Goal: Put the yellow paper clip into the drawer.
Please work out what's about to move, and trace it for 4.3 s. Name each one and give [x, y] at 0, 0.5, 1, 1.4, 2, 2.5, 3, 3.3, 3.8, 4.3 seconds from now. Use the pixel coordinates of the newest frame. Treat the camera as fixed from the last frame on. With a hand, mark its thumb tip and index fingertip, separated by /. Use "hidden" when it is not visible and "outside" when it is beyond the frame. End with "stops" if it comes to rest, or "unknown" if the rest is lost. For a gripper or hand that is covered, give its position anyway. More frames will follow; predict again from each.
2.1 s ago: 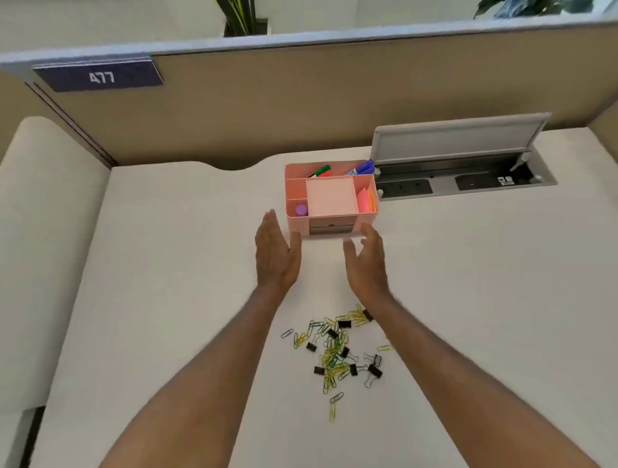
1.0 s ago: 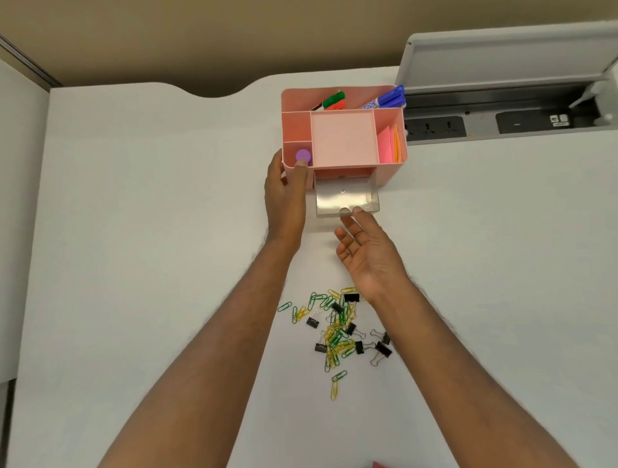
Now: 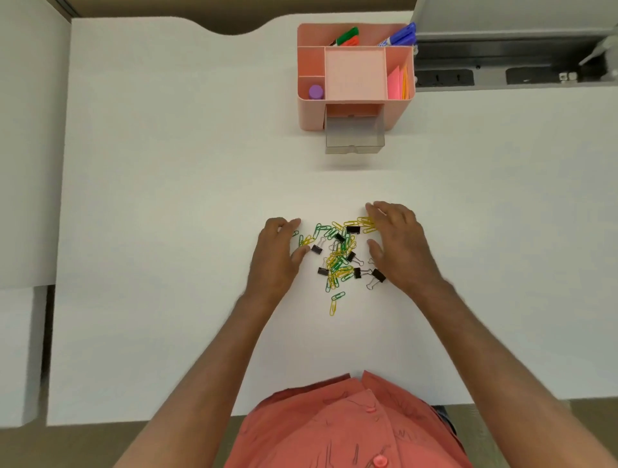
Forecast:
yellow paper clips: hidden [365, 227] [371, 221] [379, 149] [359, 140] stops
green and yellow paper clips: [302, 240] [306, 237] [308, 240] [307, 237] [342, 141] [347, 133] stops
yellow paper clips: hidden hidden hidden [367, 230] [367, 230] [367, 230] [364, 226] [361, 228] [362, 224] [355, 223]
green paper clip: hidden hidden hidden hidden hidden [322, 230] [322, 229] [329, 229] [331, 222] [332, 206]
left hand: [304, 249]/[296, 223] [297, 243]/[304, 234] [302, 244]/[305, 241] [303, 240]/[306, 236] [335, 138]/[344, 134] [335, 161]/[339, 155] [316, 230]/[312, 225] [314, 230]/[316, 231] [331, 225]/[329, 219] [326, 227]/[328, 222]
right hand: [375, 241]/[373, 210] [375, 235]/[371, 233] [375, 225]/[371, 220] [382, 149]/[377, 139] [398, 130]/[384, 125] [380, 227]/[377, 218] [373, 231]/[368, 223] [373, 238]/[370, 232] [367, 223]/[365, 222] [365, 221]/[361, 217]

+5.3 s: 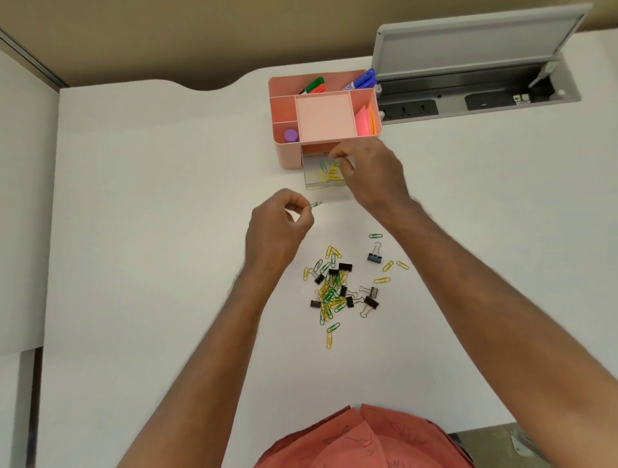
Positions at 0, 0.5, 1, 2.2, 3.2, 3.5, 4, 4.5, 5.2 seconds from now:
green paper clip: [315, 205] [320, 186] [325, 168] [325, 168] hidden hidden hidden hidden hidden
yellow paper clips: [333, 253] [333, 253] [333, 253] [347, 261] [347, 199] [333, 169] hidden hidden hidden
green paper clip: [318, 265] [318, 265] hidden hidden [323, 262] [320, 230] hidden hidden hidden
left hand: [306, 211]/[307, 210] [318, 161]/[319, 158] [311, 267]/[295, 270] [326, 263]/[322, 261] [320, 261]/[324, 262] [318, 227]/[318, 227] [314, 159]/[327, 158] [302, 263]/[302, 256] [308, 272]/[309, 272]
right hand: [342, 156]/[336, 154] [371, 235]/[365, 230] [317, 254]/[342, 246] [353, 264]/[346, 257] [352, 203]/[349, 200] [340, 164]/[334, 162] [403, 229]/[394, 224] [391, 270]/[404, 263] [393, 271]/[387, 265]

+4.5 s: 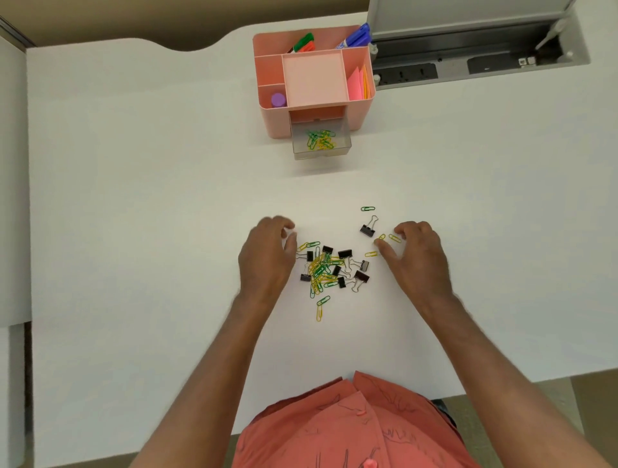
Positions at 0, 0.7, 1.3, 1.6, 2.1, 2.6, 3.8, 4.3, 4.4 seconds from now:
yellow paper clips: [380, 238] [377, 241] [377, 240] [371, 220] [322, 134] hidden hidden hidden hidden
green paper clip: [313, 244] [313, 244] [319, 243] [320, 243] [312, 237] [315, 142] hidden hidden hidden
left hand: [291, 236]/[292, 229] [298, 246]/[299, 246] [312, 245]/[316, 247] [316, 241]/[314, 241] [306, 240]/[312, 237] [308, 140]/[313, 137] [324, 283]/[317, 264] [314, 282]/[315, 280] [314, 282]/[316, 282]
right hand: [382, 243]/[396, 236] [384, 244]/[379, 238] [383, 246]/[381, 241] [371, 223]/[369, 217] [330, 127]/[324, 123] [379, 203]/[373, 197] [346, 275]/[340, 270] [348, 278]/[343, 270] [347, 269]/[341, 265]

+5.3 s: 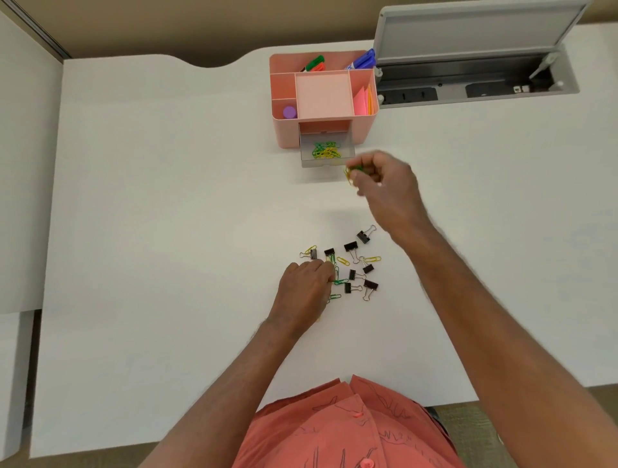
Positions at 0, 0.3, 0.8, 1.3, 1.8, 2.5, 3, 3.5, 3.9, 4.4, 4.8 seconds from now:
green and yellow paper clips: [351, 174] [333, 141] hidden hidden hidden hidden hidden hidden hidden hidden hidden
green and yellow paper clips: hidden [325, 267] [324, 139] hidden hidden hidden hidden hidden hidden hidden hidden
yellow paper clips: hidden hidden hidden [319, 282] [324, 289] [319, 287] [323, 210] [325, 141] hidden hidden hidden
green and yellow paper clips: hidden hidden hidden hidden hidden [332, 284] [342, 274] [358, 236] [337, 145] hidden hidden
left hand: [322, 279]/[327, 282] [319, 266]/[321, 266] [317, 142]/[319, 138] [323, 186]/[326, 182] [318, 294]/[321, 284] [314, 290]/[316, 290] [318, 211]/[323, 207] [315, 138]/[322, 133] [317, 223]/[322, 214] [313, 305]/[321, 273] [316, 291]/[318, 264]
right hand: [356, 175]/[348, 166] [335, 137]/[331, 135] [375, 178]/[370, 174] [383, 241]/[378, 237] [380, 267]/[379, 264] [337, 297]/[338, 284] [342, 278]/[339, 274] [354, 236]/[353, 233] [340, 145]/[333, 142] [352, 173]/[341, 172] [332, 302]/[333, 279]

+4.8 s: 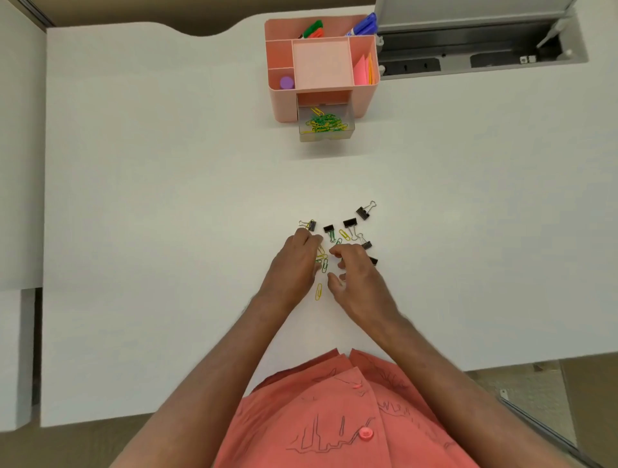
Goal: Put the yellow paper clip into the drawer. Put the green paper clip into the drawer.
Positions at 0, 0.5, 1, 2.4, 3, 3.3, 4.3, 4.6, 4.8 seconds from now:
green and yellow paper clips: hidden hidden [333, 257] [338, 116] hidden hidden hidden hidden hidden
green and yellow paper clips: [322, 260] [324, 267] [324, 258] [320, 113] hidden hidden hidden hidden hidden
green and yellow paper clips: hidden hidden hidden [342, 247] [342, 247] [342, 246] [343, 221] [332, 107] hidden
yellow paper clip: [319, 291] [319, 291] [319, 291] [319, 291] [319, 291] [320, 287] [314, 269] [314, 250] hidden
left hand: [316, 267]/[317, 240] [314, 264]/[317, 261] [312, 262]/[316, 264] [315, 104]/[314, 102] [326, 266]/[321, 249] [324, 293]/[307, 256] [313, 273]/[316, 274] [310, 255]/[314, 256] [306, 198]/[310, 198]
right hand: [332, 277]/[332, 254] [323, 277]/[339, 244] [341, 266]/[340, 259] [346, 109]/[347, 111] [349, 247]/[347, 243] [336, 267]/[346, 248] [350, 223]/[349, 217] [346, 107]/[337, 106] [338, 104]/[329, 104]

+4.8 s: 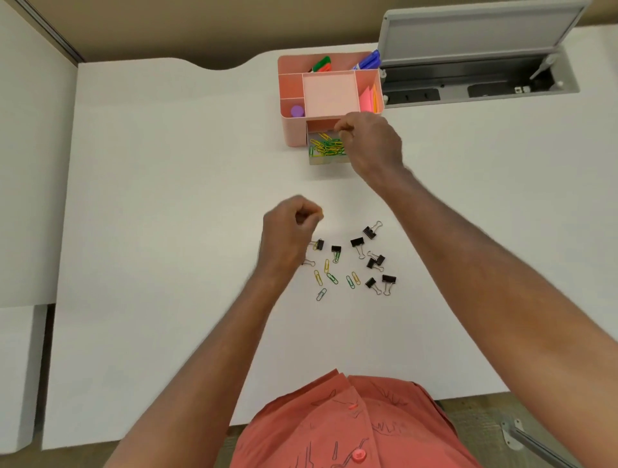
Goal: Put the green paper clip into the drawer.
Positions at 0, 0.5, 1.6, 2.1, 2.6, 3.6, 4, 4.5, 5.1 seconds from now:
black binder clip: [336, 249] [336, 249] [344, 251] [352, 229] [352, 223] [352, 212] stops
black binder clip: [320, 245] [320, 245] [320, 245] [320, 245] [321, 244] [353, 222] stops
black binder clip: [303, 259] [303, 259] [303, 259] [303, 259] [300, 260] [311, 222] stops
left hand: [316, 218]/[320, 218] [324, 136]/[332, 127] [320, 287]/[321, 284] [305, 271]/[306, 251] [302, 262]/[305, 256] [322, 257]/[320, 236] [323, 290]/[329, 260] [327, 281]/[333, 277] [319, 279]/[324, 280]
right hand: [346, 131]/[337, 130] [384, 232]/[377, 230] [346, 262]/[344, 247] [348, 231]/[348, 228] [321, 252]/[323, 238] [353, 252]/[342, 242] [348, 299]/[346, 270] [344, 280]/[339, 277] [332, 296]/[338, 277]

